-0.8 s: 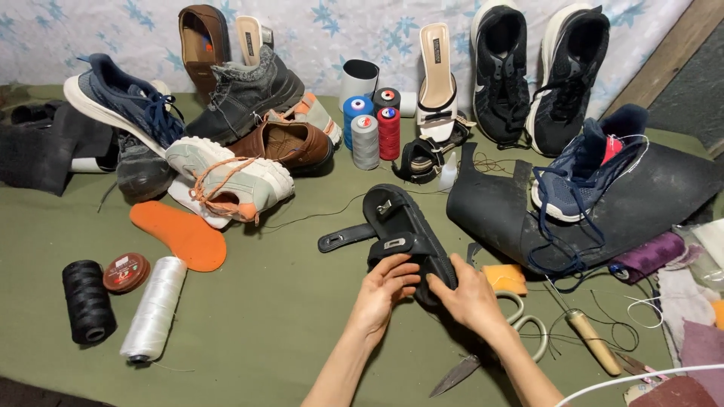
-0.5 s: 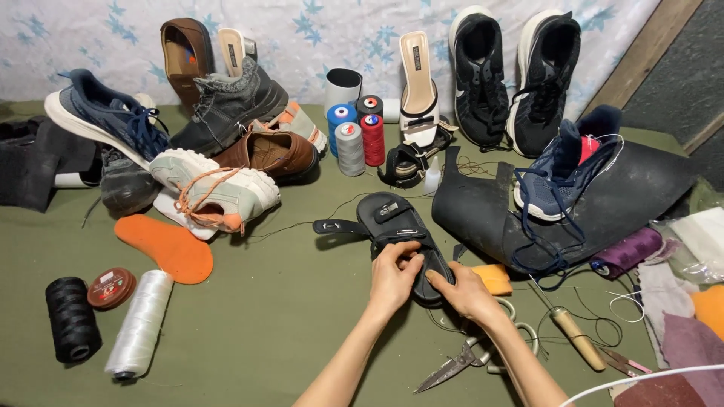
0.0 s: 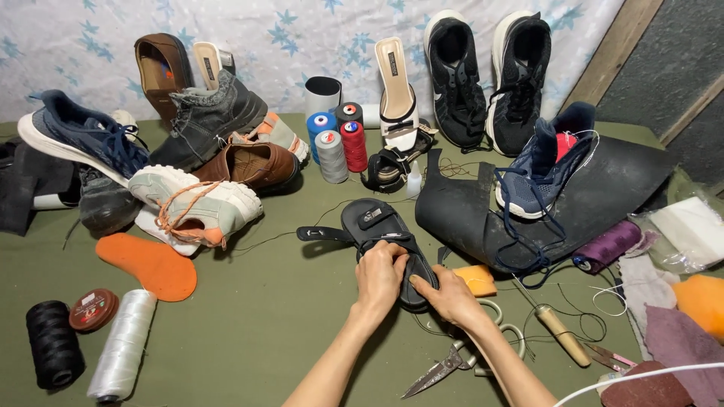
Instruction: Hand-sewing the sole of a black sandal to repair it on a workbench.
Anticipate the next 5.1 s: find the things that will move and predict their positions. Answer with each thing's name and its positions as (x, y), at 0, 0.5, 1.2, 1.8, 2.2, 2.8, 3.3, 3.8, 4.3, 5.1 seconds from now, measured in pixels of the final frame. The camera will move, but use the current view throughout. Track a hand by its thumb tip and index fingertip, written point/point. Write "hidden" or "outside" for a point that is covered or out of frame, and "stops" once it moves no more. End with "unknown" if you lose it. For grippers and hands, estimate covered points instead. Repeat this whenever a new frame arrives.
black sandal: (388, 251) (388, 250) (375, 250) (357, 269) (356, 269) (354, 270) (365, 252) (366, 251) (358, 274) (363, 279)
left hand: (404, 257)/(404, 254) (405, 252)/(407, 253) (376, 266)/(374, 272) (348, 292)/(353, 279) (344, 293)/(349, 278) (343, 291)/(348, 277) (347, 292)/(347, 284) (373, 275)/(372, 274) (371, 269)/(376, 269) (378, 264)/(381, 249)
right hand: (419, 277)/(431, 280) (415, 278)/(431, 278) (392, 289)/(416, 285) (378, 319)/(401, 298) (380, 321)/(401, 303) (372, 313)/(397, 304) (386, 285)/(393, 269) (387, 285)/(394, 257) (392, 274)/(383, 257) (408, 272)/(413, 279)

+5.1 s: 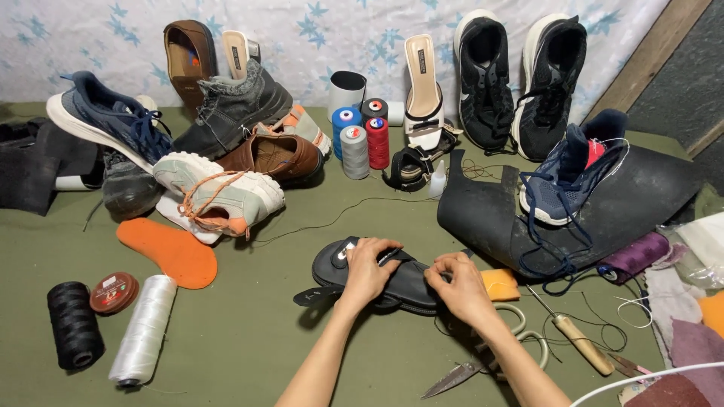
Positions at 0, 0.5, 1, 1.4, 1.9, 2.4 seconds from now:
black sandal: (382, 277) (383, 276) (373, 270) (383, 262) (400, 292) (392, 280)
strand of black sewing thread: (423, 268) (423, 255) (439, 254) (449, 302) hidden hidden
left hand: (399, 263)/(402, 249) (406, 268)/(406, 250) (393, 253)/(393, 244) (390, 263)/(386, 250) (420, 308)/(417, 298) (416, 313)/(400, 295)
right hand: (429, 273)/(433, 280) (435, 242)/(429, 246) (459, 243)/(451, 264) (472, 308)/(487, 321) (454, 305)/(446, 262) (434, 286)/(428, 259)

